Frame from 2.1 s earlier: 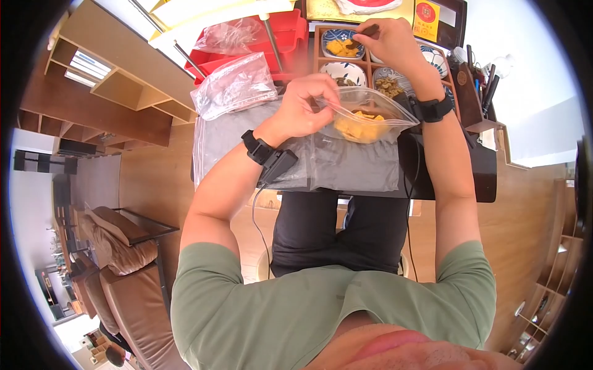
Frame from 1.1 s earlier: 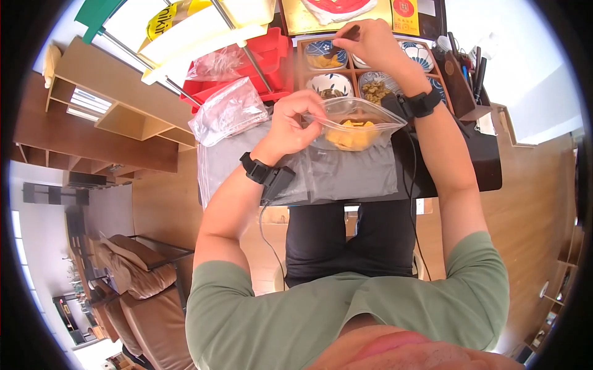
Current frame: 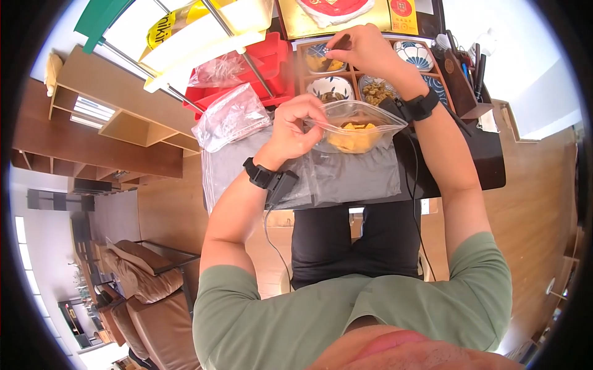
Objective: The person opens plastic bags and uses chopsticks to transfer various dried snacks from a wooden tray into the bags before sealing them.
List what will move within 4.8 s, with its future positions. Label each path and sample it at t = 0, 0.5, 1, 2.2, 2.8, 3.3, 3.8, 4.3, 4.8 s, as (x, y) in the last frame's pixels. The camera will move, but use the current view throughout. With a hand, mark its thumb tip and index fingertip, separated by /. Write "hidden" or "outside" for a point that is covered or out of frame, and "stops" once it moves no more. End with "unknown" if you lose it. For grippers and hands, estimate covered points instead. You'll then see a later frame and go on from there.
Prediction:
dark wooden tongs: (339, 45) (342, 41) (340, 53) (338, 44) (364, 32) (364, 48) (343, 45) stops
right hand: (331, 54)/(331, 46) (332, 49)/(334, 42) (333, 62)/(329, 53) (328, 50)/(330, 43) (371, 18)/(375, 20) (362, 47)/(363, 44) (336, 50)/(335, 42) (334, 56)/(333, 48) (331, 52)/(331, 44)

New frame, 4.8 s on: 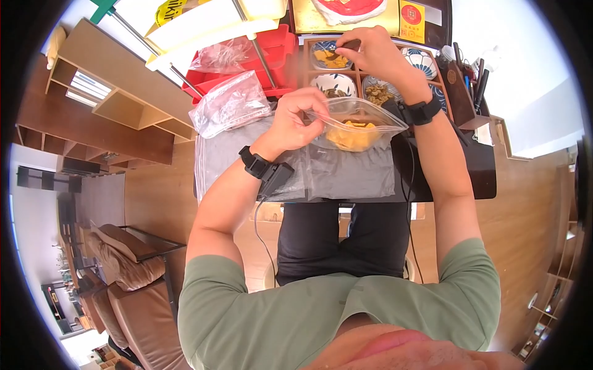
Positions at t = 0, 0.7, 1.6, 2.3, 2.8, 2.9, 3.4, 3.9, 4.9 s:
dark wooden tongs: (349, 46) (343, 50) (349, 43) (378, 24) (385, 70) (379, 44) (352, 46) stops
right hand: (340, 49)/(341, 42) (335, 55)/(335, 49) (340, 43)/(343, 39) (385, 22)/(387, 17) (384, 68)/(385, 62) (379, 50)/(381, 46) (343, 49)/(346, 42) (344, 50)/(347, 43) (340, 48)/(341, 44)

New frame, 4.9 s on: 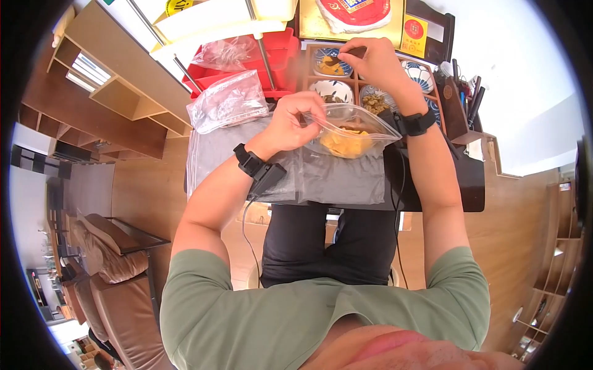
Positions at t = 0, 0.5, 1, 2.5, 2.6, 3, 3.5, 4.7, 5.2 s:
right hand: (342, 56)/(343, 52) (347, 58)/(350, 54) (341, 60)/(341, 54) (343, 58)/(341, 53) (343, 58)/(341, 53) (343, 56)/(340, 48) (350, 50)/(351, 46) (356, 57)/(357, 53) (350, 60)/(348, 59)

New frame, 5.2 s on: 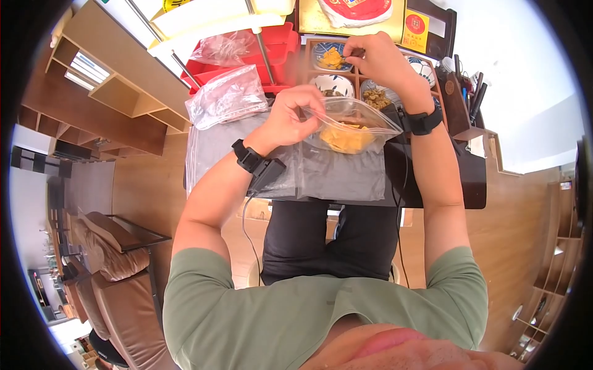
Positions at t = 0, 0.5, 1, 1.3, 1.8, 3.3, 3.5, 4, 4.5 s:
dark wooden tongs: (356, 54) (350, 55) (355, 49) (370, 42) (383, 72) (337, 82) (339, 79) (344, 74) (350, 68)
right hand: (350, 54)/(348, 53) (343, 60)/(338, 54) (347, 52)/(344, 43) (369, 39)/(371, 32) (390, 71)/(393, 63) (335, 90)/(337, 85) (338, 82)/(338, 78) (341, 83)/(341, 78) (342, 81)/(348, 77)

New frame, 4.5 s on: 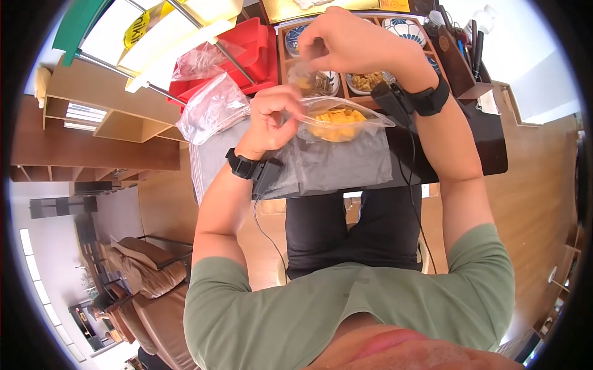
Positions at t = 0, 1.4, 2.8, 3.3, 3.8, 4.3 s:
dark wooden tongs: (316, 49) (310, 67) (314, 67) (313, 70) (330, 76) (328, 81)
clear zip bag of yellow snacks: (340, 120) (339, 120) (338, 120) (337, 121) (331, 124) (325, 123)
right hand: (311, 66)/(316, 60) (312, 77)/(310, 74) (319, 78)/(313, 73) (315, 78)/(311, 74) (329, 85)/(318, 77) (330, 87)/(322, 79)

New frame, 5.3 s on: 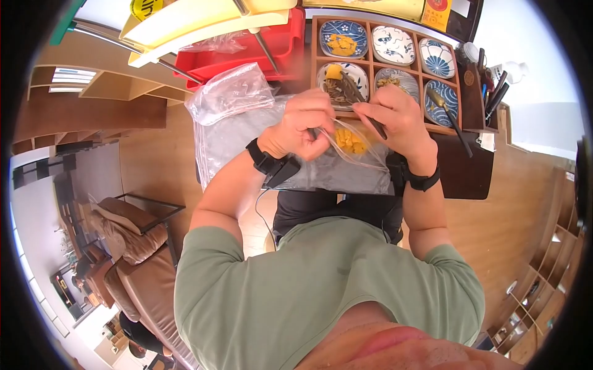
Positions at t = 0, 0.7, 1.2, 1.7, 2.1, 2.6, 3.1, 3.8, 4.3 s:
dark wooden tongs: (362, 111) (368, 99) (366, 103) (368, 101) (371, 95) (372, 95) (373, 94) (378, 94) (389, 95)
square yellow snack piece: (334, 72) (332, 75) (329, 77) (329, 77) (329, 77) (329, 77) (331, 77) (339, 78) (344, 79)
right hand: (364, 114)/(360, 107) (363, 104)/(366, 95) (364, 106)/(364, 97) (372, 110)/(366, 102) (376, 105)/(381, 95) (381, 104)/(385, 94) (382, 103)/(386, 94) (387, 104)/(391, 96) (398, 105)/(402, 98)

